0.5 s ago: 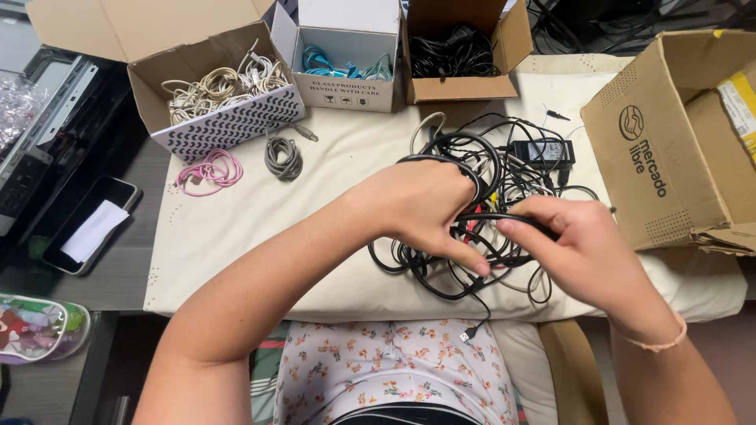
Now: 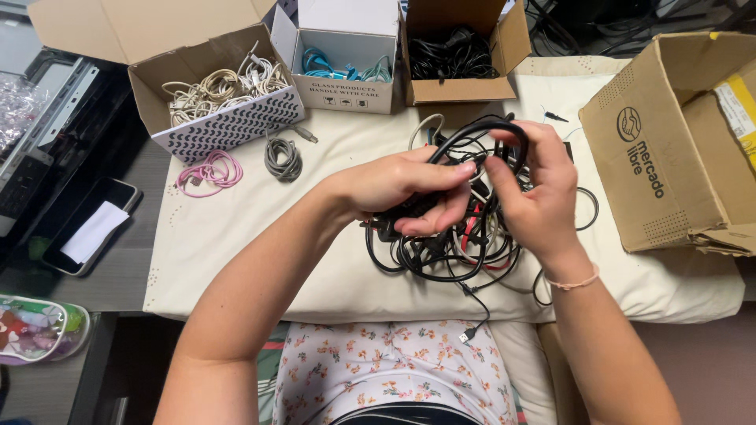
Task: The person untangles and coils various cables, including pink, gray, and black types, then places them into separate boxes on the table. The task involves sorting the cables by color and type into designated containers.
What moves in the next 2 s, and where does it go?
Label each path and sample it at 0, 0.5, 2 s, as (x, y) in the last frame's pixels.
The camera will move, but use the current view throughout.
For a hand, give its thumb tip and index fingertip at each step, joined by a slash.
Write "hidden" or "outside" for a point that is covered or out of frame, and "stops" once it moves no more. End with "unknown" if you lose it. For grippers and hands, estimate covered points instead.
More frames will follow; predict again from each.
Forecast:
thick black power cable: (463, 133) (494, 47) (517, 118)
left hand: (470, 169)/(443, 234) (455, 92)/(429, 175) (300, 64)/(324, 115)
right hand: (486, 156)/(502, 132) (561, 161)/(541, 183) (708, 293)/(677, 321)

